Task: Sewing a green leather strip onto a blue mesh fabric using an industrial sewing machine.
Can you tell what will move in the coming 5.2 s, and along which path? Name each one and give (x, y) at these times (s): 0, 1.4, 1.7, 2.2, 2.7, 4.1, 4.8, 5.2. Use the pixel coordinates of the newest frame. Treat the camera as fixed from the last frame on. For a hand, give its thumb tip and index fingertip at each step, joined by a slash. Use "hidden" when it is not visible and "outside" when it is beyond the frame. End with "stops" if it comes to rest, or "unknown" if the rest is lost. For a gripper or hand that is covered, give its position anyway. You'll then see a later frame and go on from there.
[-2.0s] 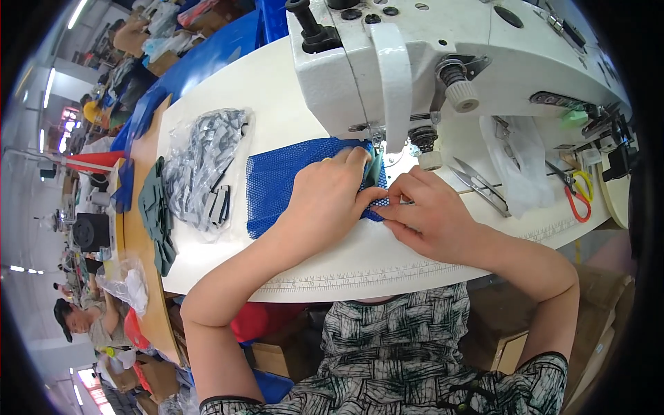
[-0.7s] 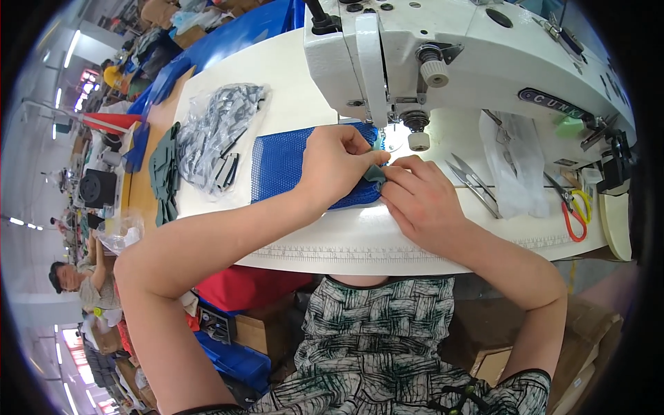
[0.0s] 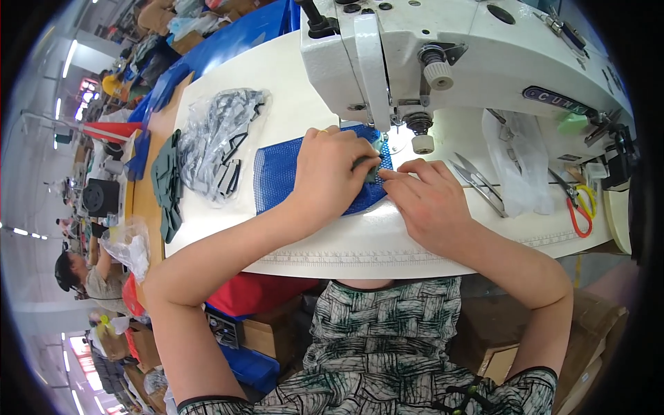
blue mesh fabric with green leather strip: (293, 171) (303, 167) (303, 160) (299, 149) (284, 163) (285, 153) (300, 168) (297, 169)
left hand: (371, 163)/(367, 159) (385, 170)/(386, 162) (392, 199)/(381, 156) (396, 195)/(383, 165) (364, 182)/(369, 166) (362, 193)/(359, 176) (375, 196)/(377, 193) (383, 193)/(381, 173)
right hand: (401, 202)/(391, 187) (401, 204)/(394, 190) (406, 209)/(395, 202) (412, 206)/(399, 186) (404, 196)/(409, 173) (386, 209)/(397, 188) (392, 208)/(394, 200) (396, 222)/(389, 214)

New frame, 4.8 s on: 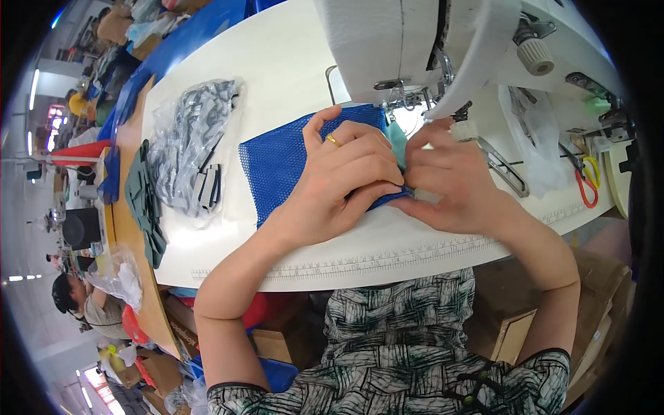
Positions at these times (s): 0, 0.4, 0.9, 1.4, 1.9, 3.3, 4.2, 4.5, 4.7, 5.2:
blue mesh fabric with green leather strip: (294, 166) (289, 167) (296, 166) (296, 159) (294, 165) (288, 161) (290, 158) (293, 159) (293, 158) (284, 145)
left hand: (387, 189)/(392, 186) (396, 184)/(389, 161) (385, 188)/(386, 174) (383, 179)/(380, 173) (392, 177)/(390, 157) (393, 178)/(384, 160) (394, 187)/(379, 177) (393, 180)/(388, 166) (391, 184)/(391, 168) (383, 163)/(383, 149)
right hand: (404, 198)/(408, 189) (410, 213)/(403, 206) (419, 210)/(423, 174) (406, 215)/(397, 202) (413, 213)/(405, 198) (412, 206)/(405, 189) (410, 205)/(403, 190) (413, 206)/(401, 190) (414, 209)/(401, 193) (420, 200)/(398, 171)

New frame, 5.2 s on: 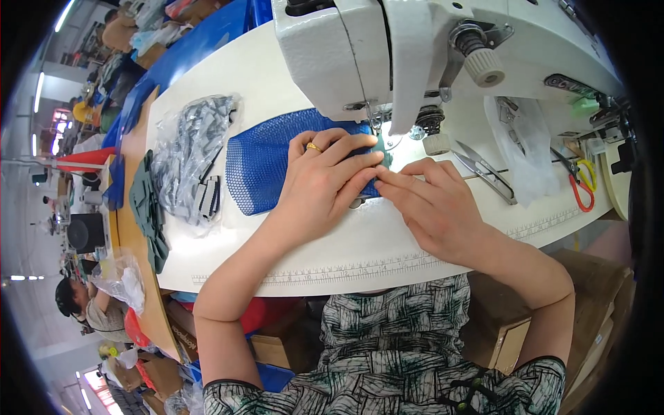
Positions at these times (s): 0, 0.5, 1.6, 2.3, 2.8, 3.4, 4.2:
blue mesh fabric with green leather strip: (278, 159) (278, 152) (279, 151) (296, 145) (285, 179) (270, 152) (304, 207)
left hand: (371, 175)/(372, 161) (369, 168)/(373, 153) (365, 168)/(369, 150) (289, 122)/(300, 135) (336, 202)/(323, 193) (329, 215)/(316, 188) (285, 167)/(289, 179)
right hand: (408, 209)/(385, 182) (410, 204)/(391, 180) (406, 201)/(392, 181) (404, 198)/(392, 179) (406, 186)/(398, 171) (365, 168)/(356, 153) (351, 209)/(340, 187)

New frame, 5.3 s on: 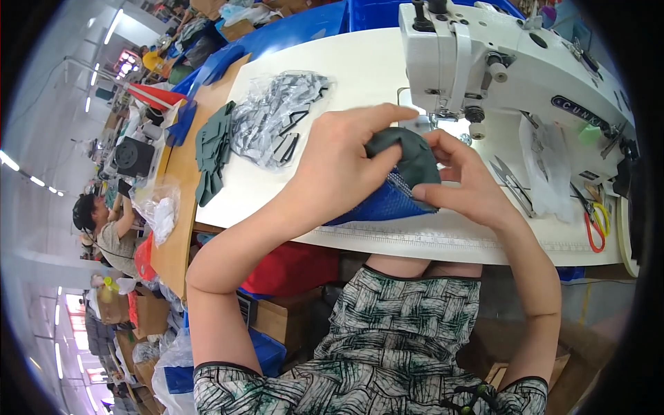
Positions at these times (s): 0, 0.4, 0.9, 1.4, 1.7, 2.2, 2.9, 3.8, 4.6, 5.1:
blue mesh fabric with green leather strip: (389, 192) (374, 203) (364, 193) (360, 192) (359, 192) (358, 195) (372, 200) (370, 201) (379, 219) (376, 203)
left hand: (383, 151)/(415, 119) (406, 150)/(409, 148) (415, 149)/(412, 143) (410, 151)/(411, 148) (407, 156)/(412, 150) (402, 154)/(408, 147) (420, 146)/(401, 158) (411, 164)/(412, 155) (397, 176)/(404, 142) (382, 165)/(379, 150)
right hand: (415, 193)/(413, 151) (422, 181)/(427, 166) (424, 158)/(415, 152) (430, 160)/(432, 152) (430, 167)/(429, 156) (426, 157)/(424, 151) (430, 175)/(435, 171) (420, 183)/(422, 175) (409, 177)/(408, 177) (407, 176)/(408, 182)

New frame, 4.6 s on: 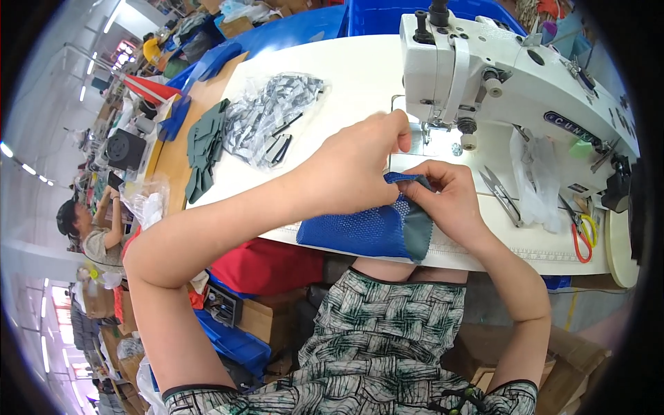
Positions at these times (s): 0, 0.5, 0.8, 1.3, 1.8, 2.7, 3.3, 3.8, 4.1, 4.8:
blue mesh fabric with green leather strip: (368, 223) (366, 208) (364, 206) (360, 205) (363, 196) (381, 187) (375, 202) (377, 190) (375, 190) (375, 198)
left hand: (388, 182)/(397, 149) (374, 170)/(371, 156) (382, 170)/(387, 151) (380, 179)/(395, 136) (390, 162)/(384, 154) (410, 155)/(410, 129) (397, 197)/(395, 181) (397, 174)/(400, 169) (399, 170)/(406, 165) (405, 161)/(409, 160)
right hand: (399, 183)/(398, 183) (398, 182)/(398, 188) (396, 181)/(396, 189) (397, 184)/(400, 189) (398, 181)/(399, 188) (433, 214)/(429, 194) (435, 220)/(427, 198) (439, 218)/(430, 200) (439, 213)/(431, 200) (419, 177)/(428, 177)

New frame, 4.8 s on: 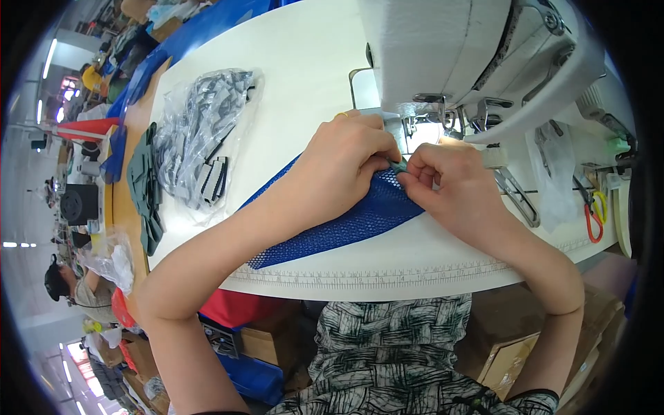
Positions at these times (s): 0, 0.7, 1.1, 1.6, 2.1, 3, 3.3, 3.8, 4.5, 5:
blue mesh fabric with green leather strip: (351, 220) (350, 222) (351, 222) (345, 215) (340, 215) (345, 244) (347, 247) (323, 256) (336, 261) (341, 262)
left hand: (383, 163)/(388, 160) (376, 162)/(381, 161) (370, 173)/(374, 171) (362, 173)/(367, 175) (349, 183)/(364, 178) (366, 197)/(366, 197) (362, 192)/(371, 193) (351, 193)/(371, 191) (340, 196)/(369, 190) (375, 181)/(374, 183)
right hand: (404, 179)/(417, 177) (406, 198)/(405, 184) (407, 210)/(398, 183) (418, 195)/(388, 171) (415, 200)/(385, 181) (417, 219)/(404, 222) (393, 206)/(401, 204) (394, 253)/(391, 243) (406, 195)/(415, 184) (412, 192)/(417, 188)

